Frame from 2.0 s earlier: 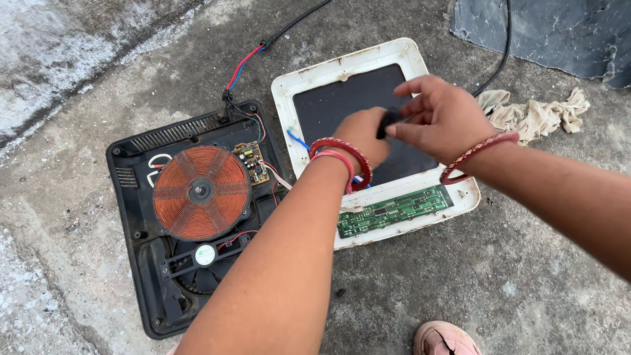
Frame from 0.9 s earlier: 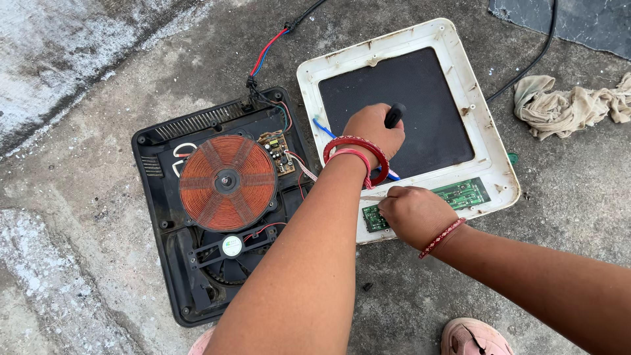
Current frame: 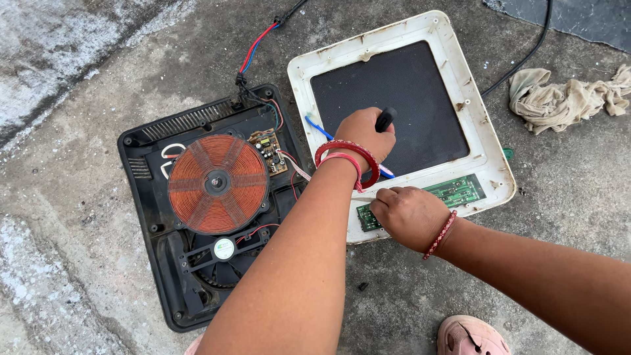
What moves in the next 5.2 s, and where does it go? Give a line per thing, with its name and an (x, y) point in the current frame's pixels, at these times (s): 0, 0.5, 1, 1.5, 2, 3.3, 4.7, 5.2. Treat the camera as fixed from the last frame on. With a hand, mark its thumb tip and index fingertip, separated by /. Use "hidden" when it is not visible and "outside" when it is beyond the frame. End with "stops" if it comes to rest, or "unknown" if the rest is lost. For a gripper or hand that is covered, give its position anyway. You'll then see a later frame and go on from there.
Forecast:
black-handled screwdriver: (384, 121) (396, 132) (410, 142) (413, 155) (398, 169) (376, 194) (364, 202) (364, 197)
left hand: (389, 129)/(385, 129) (398, 146)/(399, 146) (423, 157)/(415, 156) (422, 176)/(417, 163) (398, 185)/(398, 169) (344, 198)/(336, 195) (344, 196)/(337, 192) (348, 195)/(339, 192)
right hand: (386, 215)/(382, 206) (492, 142)/(497, 139) (501, 191)/(500, 189) (506, 129)/(516, 127) (400, 158)/(404, 152) (362, 209)/(374, 192) (351, 217)/(365, 194) (378, 207)/(349, 198)

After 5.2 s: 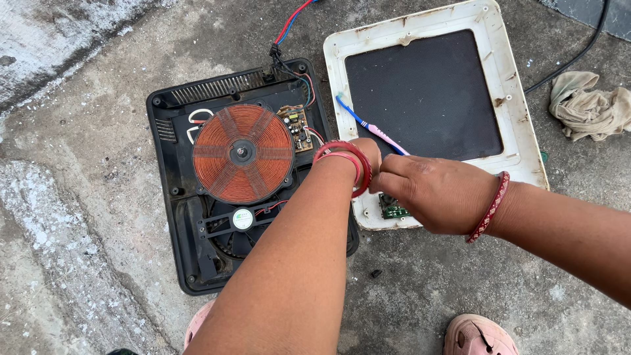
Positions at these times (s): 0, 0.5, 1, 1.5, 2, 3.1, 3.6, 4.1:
black-handled screwdriver: (391, 190) (392, 184) (393, 179) (393, 185) (392, 191) (362, 117) (361, 120) (375, 128)
left hand: (373, 186)/(363, 182) (388, 168)/(379, 172) (389, 159)/(384, 164) (387, 161)/(381, 167) (413, 122)/(396, 165) (383, 97)/(377, 112) (381, 100)/(376, 111) (398, 111)/(393, 122)
right hand: (407, 201)/(378, 189) (395, 193)/(395, 171) (394, 195)/(397, 164) (407, 198)/(385, 173) (410, 192)/(398, 191) (385, 214)/(394, 209) (397, 213)/(395, 207) (429, 168)/(432, 165)

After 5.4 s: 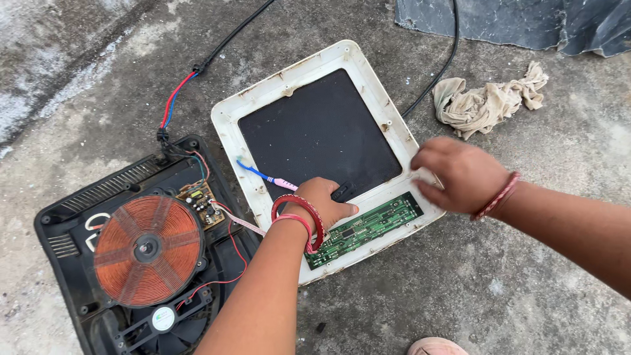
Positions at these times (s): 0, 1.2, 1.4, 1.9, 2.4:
black-handled screwdriver: (339, 194) (336, 198) (338, 198) (272, 173) (288, 167)
long green circuit board: (362, 231) (350, 223) (345, 212) (292, 179) (307, 178)
left hand: (355, 211)/(334, 191) (359, 228)/(331, 189) (361, 229)/(349, 215) (303, 174)/(304, 168) (314, 157)/(311, 165)
right hand: (416, 184)/(417, 171) (374, 219)/(368, 197) (367, 208)/(368, 195) (343, 164)/(344, 156) (325, 168)/(318, 159)

